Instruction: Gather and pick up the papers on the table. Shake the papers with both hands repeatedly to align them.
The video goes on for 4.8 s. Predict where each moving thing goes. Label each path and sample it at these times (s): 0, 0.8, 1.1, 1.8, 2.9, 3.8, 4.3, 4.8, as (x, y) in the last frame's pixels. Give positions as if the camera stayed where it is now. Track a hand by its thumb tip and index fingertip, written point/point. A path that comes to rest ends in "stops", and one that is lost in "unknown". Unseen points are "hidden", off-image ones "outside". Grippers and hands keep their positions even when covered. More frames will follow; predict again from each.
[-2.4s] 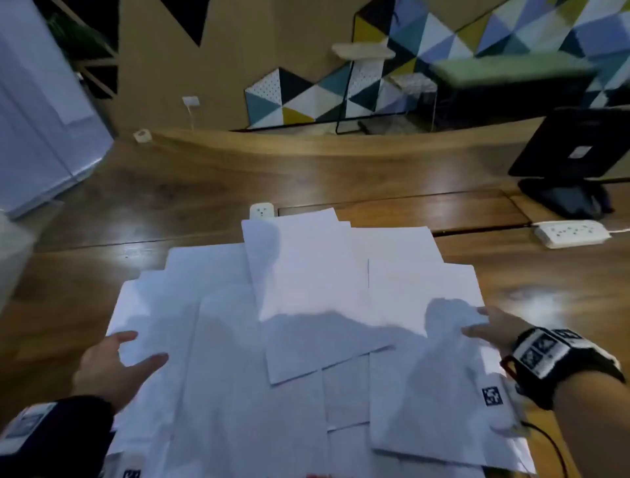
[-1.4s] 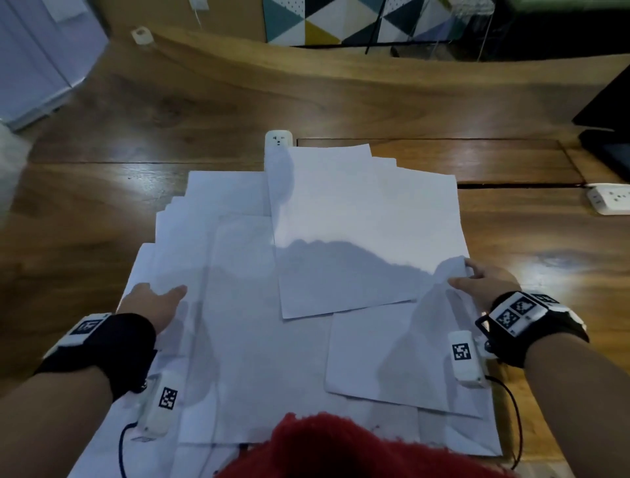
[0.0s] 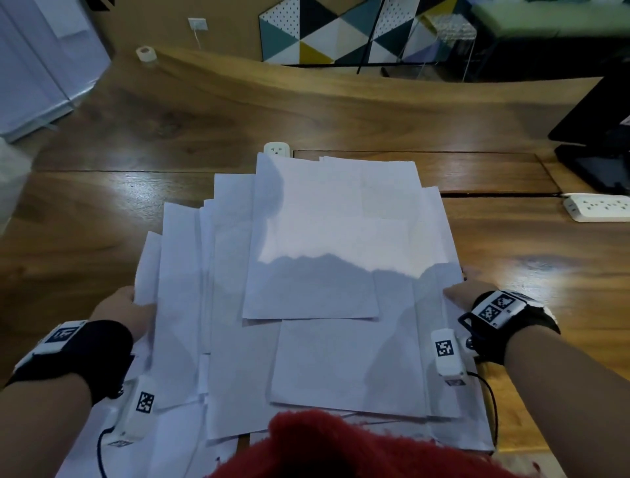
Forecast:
stack of white papers: (300, 306) (301, 310) (305, 300) (323, 270) (272, 285) (293, 281) (323, 36) (331, 89)
left hand: (156, 305)/(146, 308) (194, 279)/(191, 301) (235, 307)/(225, 299) (201, 305)/(197, 294) (192, 321)/(193, 304) (246, 285)/(242, 268) (252, 149)/(246, 158) (265, 162)/(260, 162)
right hand: (454, 294)/(455, 273) (414, 278)/(433, 282) (394, 303)/(418, 300) (433, 283)/(447, 295) (356, 284)/(361, 279) (349, 263)/(353, 271) (387, 115)/(401, 111) (399, 135)/(414, 121)

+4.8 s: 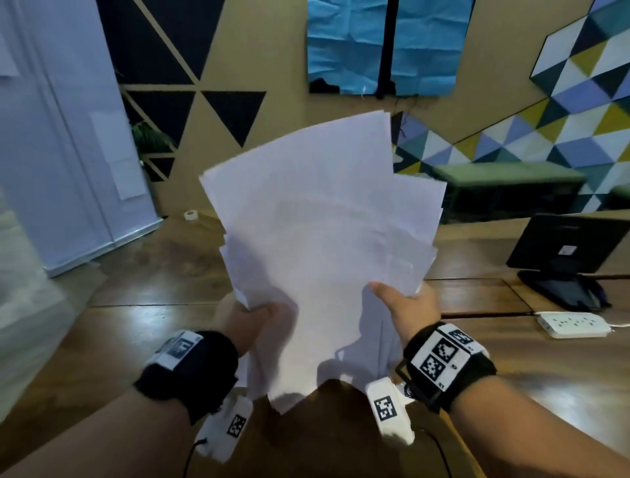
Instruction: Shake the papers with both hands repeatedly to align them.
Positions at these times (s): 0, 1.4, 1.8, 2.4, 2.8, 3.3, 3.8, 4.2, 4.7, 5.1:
stack of white papers: (323, 256) (311, 309) (301, 322) (312, 330) (339, 320) (354, 306) (343, 349) (345, 350) (348, 356) (350, 365)
left hand: (280, 303)/(277, 302) (266, 323)/(259, 320) (265, 328)/(263, 322) (274, 337)/(273, 324) (289, 324)/(289, 307) (297, 336)/(285, 319) (303, 321)/(283, 298) (299, 272)/(300, 268) (301, 282)/(259, 302) (270, 282)/(284, 286)
right hand: (370, 281)/(378, 273) (395, 232)/(391, 229) (398, 230)/(395, 226) (361, 339)/(357, 295) (395, 321)/(401, 299) (410, 310)/(425, 273) (406, 350)/(405, 289) (406, 340)/(401, 296) (409, 339)/(396, 298) (412, 335)/(402, 294)

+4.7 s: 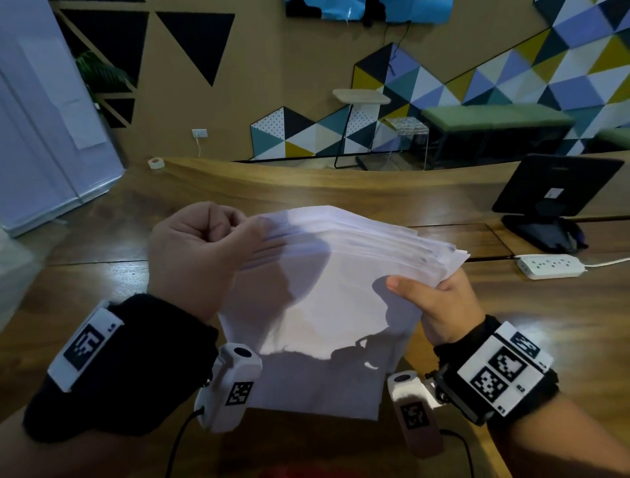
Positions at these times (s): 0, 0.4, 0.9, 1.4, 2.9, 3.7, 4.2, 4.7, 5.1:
stack of white papers: (325, 307) (327, 317) (326, 314) (315, 292) (311, 285) (307, 292) (353, 262) (341, 238) (327, 284)
left hand: (267, 227)/(217, 252) (232, 228)/(248, 232) (275, 311)/(265, 302) (274, 298)/(271, 297) (260, 288)/(255, 277) (287, 283)/(282, 270) (241, 305)/(232, 305) (235, 271)/(237, 271) (228, 300)/(240, 300)
right hand: (393, 287)/(380, 243) (396, 283)/(386, 239) (404, 265)/(394, 243) (353, 336)/(362, 319) (381, 257)/(379, 229) (364, 239)/(366, 194) (433, 207)/(448, 206) (451, 267)/(460, 244) (438, 276)/(447, 268)

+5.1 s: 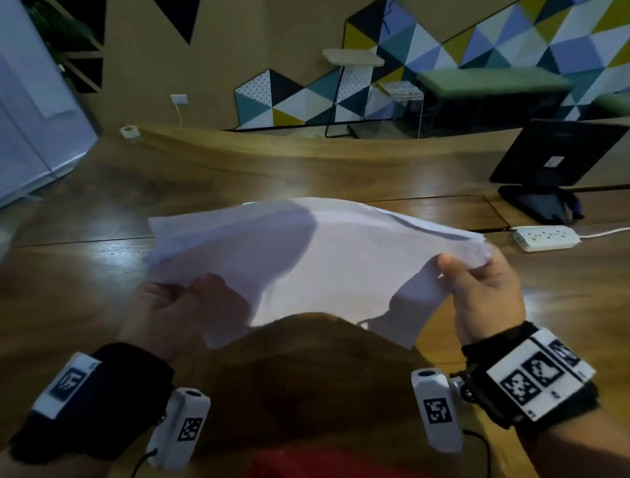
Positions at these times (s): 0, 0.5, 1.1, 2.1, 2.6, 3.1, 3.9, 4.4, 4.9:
stack of white papers: (320, 264) (311, 286) (312, 285) (315, 283) (295, 293) (295, 289) (295, 284) (313, 282) (312, 224)
left hand: (211, 283)/(224, 284) (209, 258)/(215, 260) (205, 255)/(208, 270) (232, 288)/(226, 285) (215, 313)/(201, 299) (181, 268)/(189, 283) (227, 290)/(217, 283) (252, 275)/(240, 276) (213, 212)/(242, 192)
right hand: (439, 254)/(450, 245) (421, 256)/(421, 258) (415, 246)/(419, 250) (414, 271)/(412, 250) (386, 285)/(390, 268) (400, 259)/(411, 243) (398, 243)/(402, 246) (357, 242)/(356, 239) (409, 213)/(406, 190)

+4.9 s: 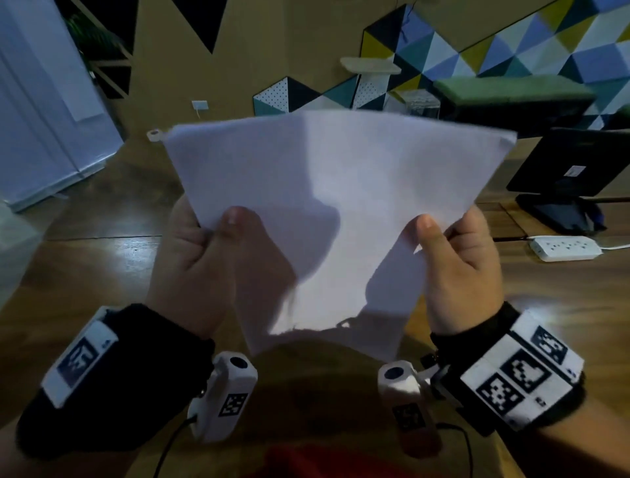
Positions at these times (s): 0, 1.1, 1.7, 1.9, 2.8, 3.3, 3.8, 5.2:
stack of white papers: (333, 222) (329, 272) (331, 275) (332, 269) (344, 227) (344, 253) (343, 278) (337, 198)
left hand: (241, 208)/(270, 189) (224, 180)/(249, 201) (252, 197)/(250, 199) (293, 210)/(265, 198) (296, 238)/(294, 232) unknown
right hand: (427, 213)/(423, 192) (425, 229)/(430, 220) (438, 203)/(444, 205) (425, 187)/(431, 197) (407, 215)/(425, 192) unknown

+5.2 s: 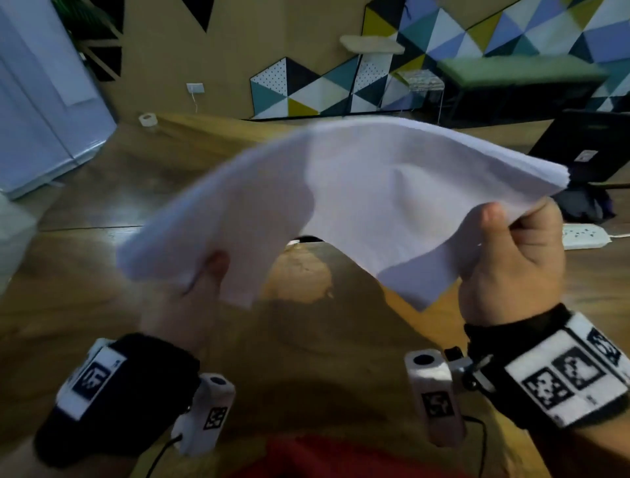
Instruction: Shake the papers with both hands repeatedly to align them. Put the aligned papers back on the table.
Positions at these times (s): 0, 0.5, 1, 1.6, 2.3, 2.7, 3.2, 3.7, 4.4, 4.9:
stack of white papers: (340, 187) (322, 287) (308, 258) (329, 268) (309, 277) (306, 273) (304, 275) (309, 254) (357, 275) (352, 264)
left hand: (227, 244)/(220, 241) (239, 299)/(237, 283) (225, 276)/(214, 249) (236, 293)/(240, 294) (201, 264)/(211, 262) (204, 248)/(207, 256) (262, 259)/(256, 252) (216, 243)/(207, 234) (310, 286)/(311, 289) (313, 276)/(313, 263)
right hand: (495, 204)/(493, 207) (421, 270)/(430, 257) (402, 306)/(404, 271) (416, 271)/(419, 259) (420, 266)/(426, 258) (420, 229)/(425, 246) (372, 262)/(390, 212) (382, 249)/(381, 243) (411, 285)/(399, 279) (405, 276)/(403, 250)

